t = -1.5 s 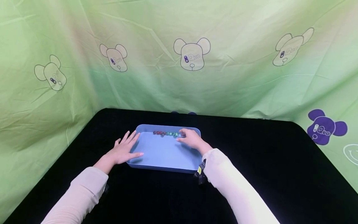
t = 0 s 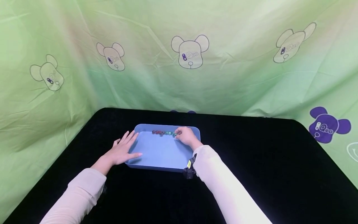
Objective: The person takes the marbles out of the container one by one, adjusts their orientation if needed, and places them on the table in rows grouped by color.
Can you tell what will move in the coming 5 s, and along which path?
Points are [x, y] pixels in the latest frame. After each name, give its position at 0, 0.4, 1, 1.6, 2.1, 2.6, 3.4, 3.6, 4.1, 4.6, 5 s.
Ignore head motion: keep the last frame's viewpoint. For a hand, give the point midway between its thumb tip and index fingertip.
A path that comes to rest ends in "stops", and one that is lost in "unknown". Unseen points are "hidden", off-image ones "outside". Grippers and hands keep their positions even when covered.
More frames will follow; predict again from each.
green glass marble: [174, 136] [174, 136] [174, 136] [174, 136] [175, 136] [177, 136] [178, 134] [179, 134] [180, 133] [183, 133] [187, 134]
right hand: [185, 135] [184, 135] [183, 136] [184, 137] [185, 137] [186, 136] [188, 133] [188, 133] [189, 133] [192, 133] [197, 134]

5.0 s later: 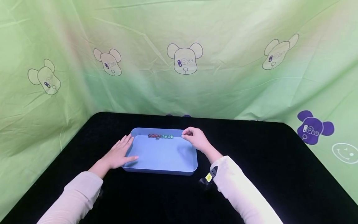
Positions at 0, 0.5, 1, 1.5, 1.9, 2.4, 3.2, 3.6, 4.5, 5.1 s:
green glass marble: [182, 136] [189, 136] [195, 136] [199, 137] [201, 138] [204, 139] [205, 140] stops
right hand: [192, 136] [198, 135] [204, 135] [209, 137] [212, 138] [214, 139] [215, 140] stops

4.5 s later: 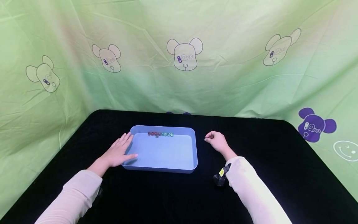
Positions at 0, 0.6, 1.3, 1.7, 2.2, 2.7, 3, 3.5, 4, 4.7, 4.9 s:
right hand: [215, 139] [215, 140] [216, 141] [218, 141] [219, 143] [218, 146] [214, 147] [209, 147] [203, 146] [194, 144] [192, 143]

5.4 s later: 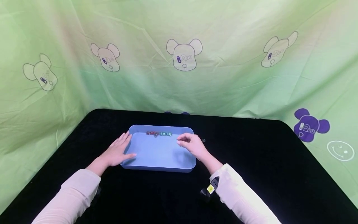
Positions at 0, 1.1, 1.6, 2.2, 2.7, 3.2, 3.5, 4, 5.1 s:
right hand: [187, 141] [184, 136] [183, 135] [182, 132] [182, 130] [183, 129] [183, 128] [183, 129] [183, 132]

